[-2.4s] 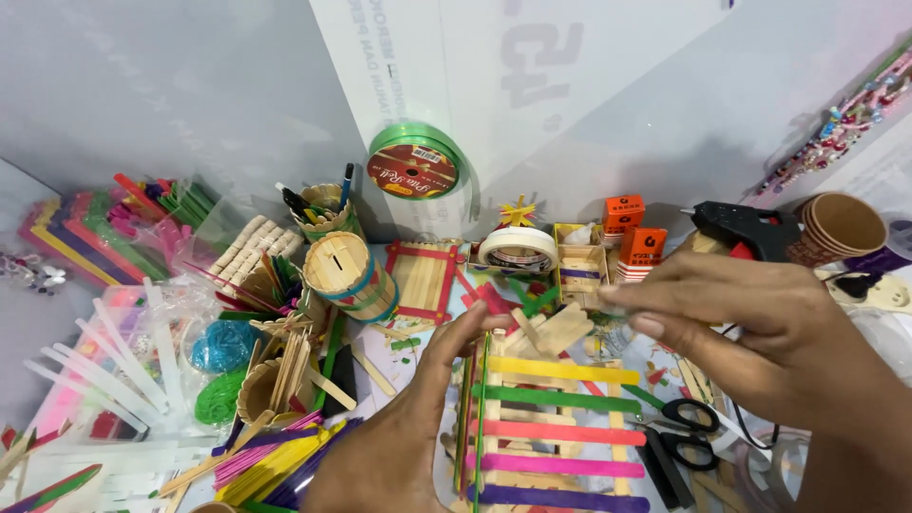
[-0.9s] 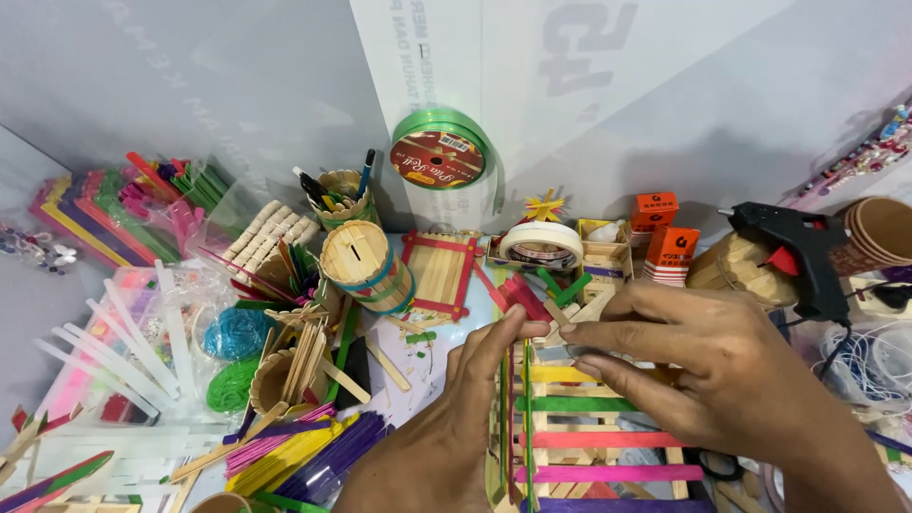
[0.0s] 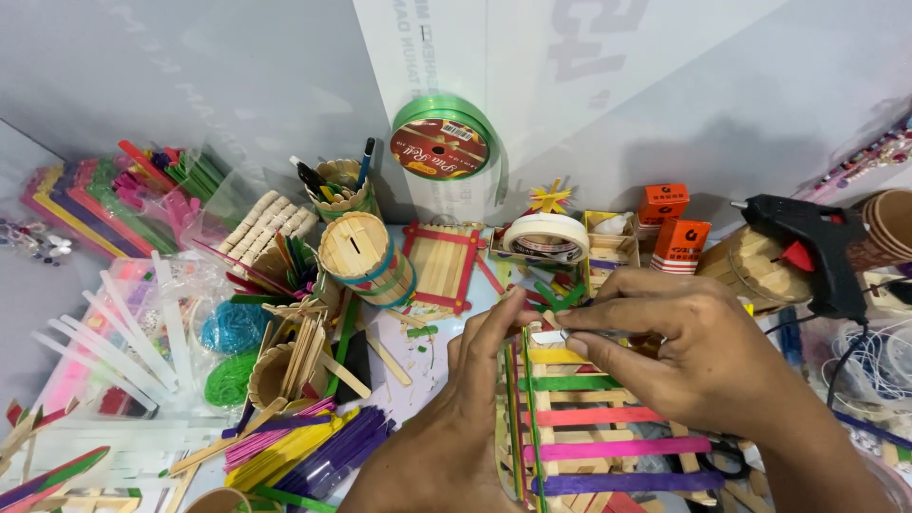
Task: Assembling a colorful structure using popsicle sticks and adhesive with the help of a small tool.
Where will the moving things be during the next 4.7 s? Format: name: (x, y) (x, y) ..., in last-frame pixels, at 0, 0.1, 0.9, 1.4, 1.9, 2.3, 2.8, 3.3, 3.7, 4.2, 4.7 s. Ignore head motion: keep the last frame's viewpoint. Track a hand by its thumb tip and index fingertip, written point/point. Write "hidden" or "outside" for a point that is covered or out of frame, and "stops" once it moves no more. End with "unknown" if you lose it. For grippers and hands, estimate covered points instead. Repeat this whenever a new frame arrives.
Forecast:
left hand: (562, 486)/(511, 291) (560, 489)/(513, 292) outside/(519, 406) unknown

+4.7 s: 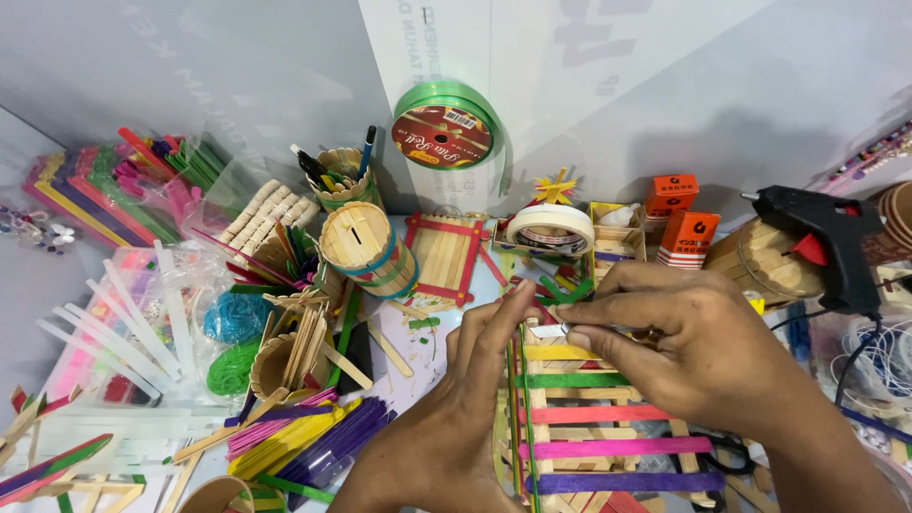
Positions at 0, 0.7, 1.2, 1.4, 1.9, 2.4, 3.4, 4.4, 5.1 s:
left hand: outside/(524, 285) outside/(519, 283) (565, 506)/(514, 280) outside/(515, 284) outside/(517, 286) (564, 510)/(514, 282) outside/(514, 284) outside/(515, 283) outside/(516, 284)
right hand: (573, 333)/(553, 315) (576, 338)/(556, 319) (590, 336)/(576, 315) (588, 334)/(575, 317) (577, 337)/(570, 322) (580, 332)/(573, 320) (576, 333)/(566, 317) (576, 336)/(568, 317) (575, 331)/(565, 328)

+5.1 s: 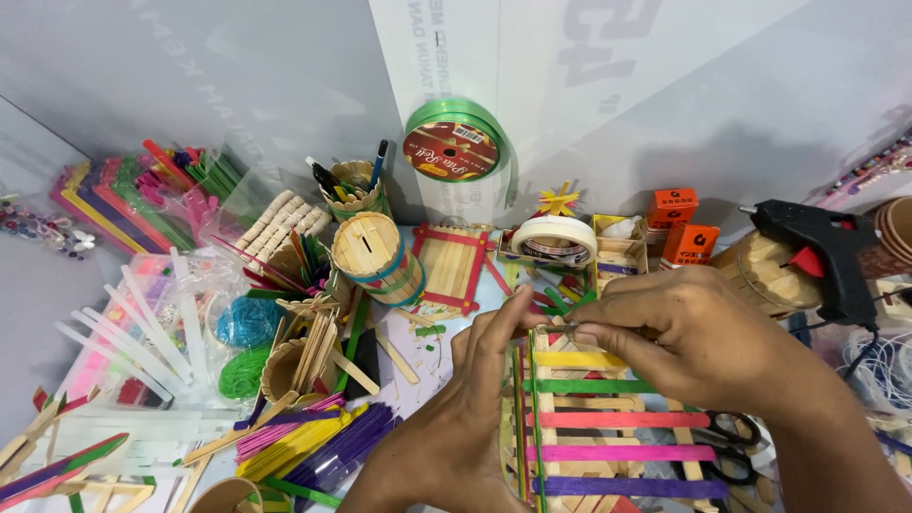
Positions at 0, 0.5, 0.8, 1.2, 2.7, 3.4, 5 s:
small metal cutter blade: (563, 329) (582, 337) (576, 340) (558, 338) (569, 336) (562, 336) (571, 323)
left hand: outside/(521, 288) outside/(515, 289) outside/(516, 290) outside/(515, 289) outside/(513, 286) outside/(513, 286) outside/(513, 312)
right hand: (576, 335)/(568, 332) (610, 337)/(570, 321) (597, 346)/(559, 326) (585, 342)/(554, 327) (604, 344)/(573, 328) (591, 342)/(557, 322) (587, 332)/(590, 316)

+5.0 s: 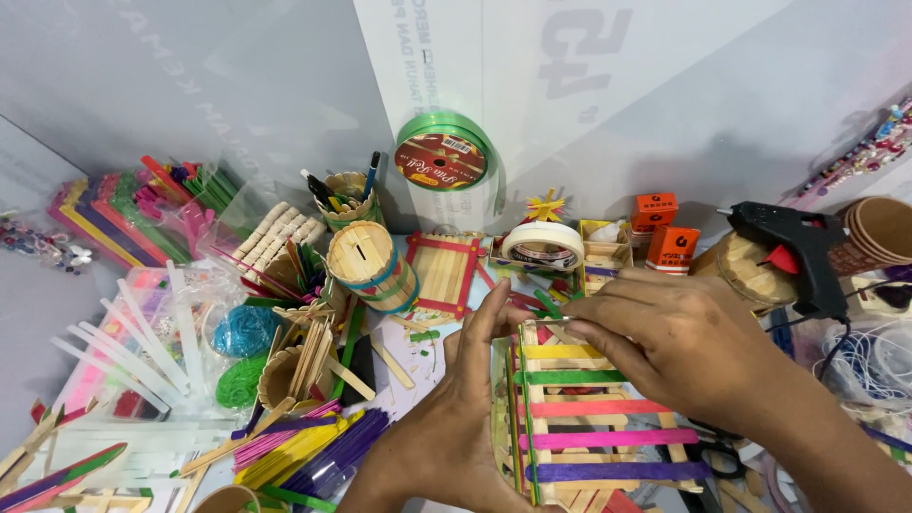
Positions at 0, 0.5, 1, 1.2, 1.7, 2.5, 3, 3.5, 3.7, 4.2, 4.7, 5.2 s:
right hand: (571, 330)/(573, 316) (564, 331)/(555, 305) (564, 332)/(555, 326) (573, 328)/(560, 321) (562, 333)/(566, 319) (575, 329)/(558, 323) (568, 337)/(570, 320) (565, 335)/(590, 339) (567, 339)/(587, 333) (585, 333)/(592, 319) (563, 338)/(568, 324) (565, 333)/(554, 331)

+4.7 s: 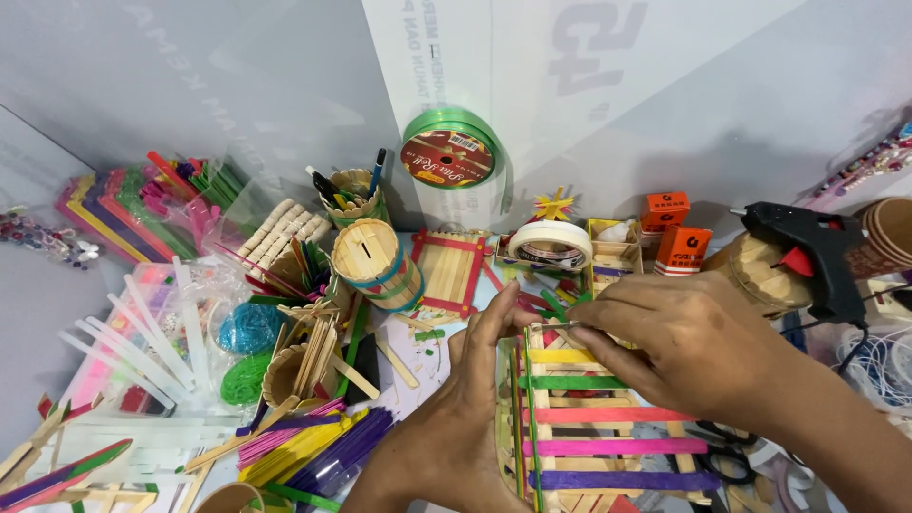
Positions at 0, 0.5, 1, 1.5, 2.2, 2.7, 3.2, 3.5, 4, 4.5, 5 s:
left hand: (561, 479)/(506, 290) (565, 463)/(512, 294) (558, 466)/(509, 291) outside/(507, 289) outside/(510, 289) outside/(509, 292) outside/(507, 289) (553, 381)/(519, 286) (557, 472)/(506, 292) outside/(508, 287) outside/(508, 287)
right hand: (573, 339)/(578, 325) (575, 334)/(563, 331) (585, 335)/(574, 323) (572, 341)/(575, 323) (577, 342)/(579, 325) (586, 343)/(590, 325) (611, 333)/(562, 324) (597, 340)/(548, 327) (596, 341)/(545, 324) (590, 335)/(544, 320) (585, 334)/(539, 318)

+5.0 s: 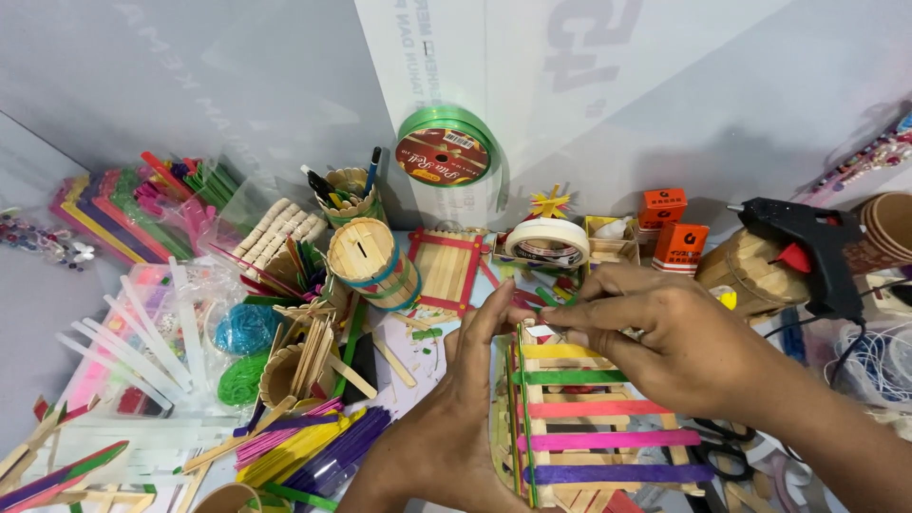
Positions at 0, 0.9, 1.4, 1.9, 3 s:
colorful popsicle stick structure: (591, 409) (593, 410) (592, 411) (592, 409) (574, 419)
small metal cutter blade: (546, 331) (570, 327) (553, 331) (547, 331) (608, 258)
left hand: outside/(503, 285) outside/(498, 283) outside/(498, 283) outside/(502, 286) (520, 485)/(488, 273)
right hand: (580, 332)/(534, 316) (599, 332)/(568, 312) (576, 336)/(551, 322) (569, 334)/(549, 321) (646, 263)/(613, 265)

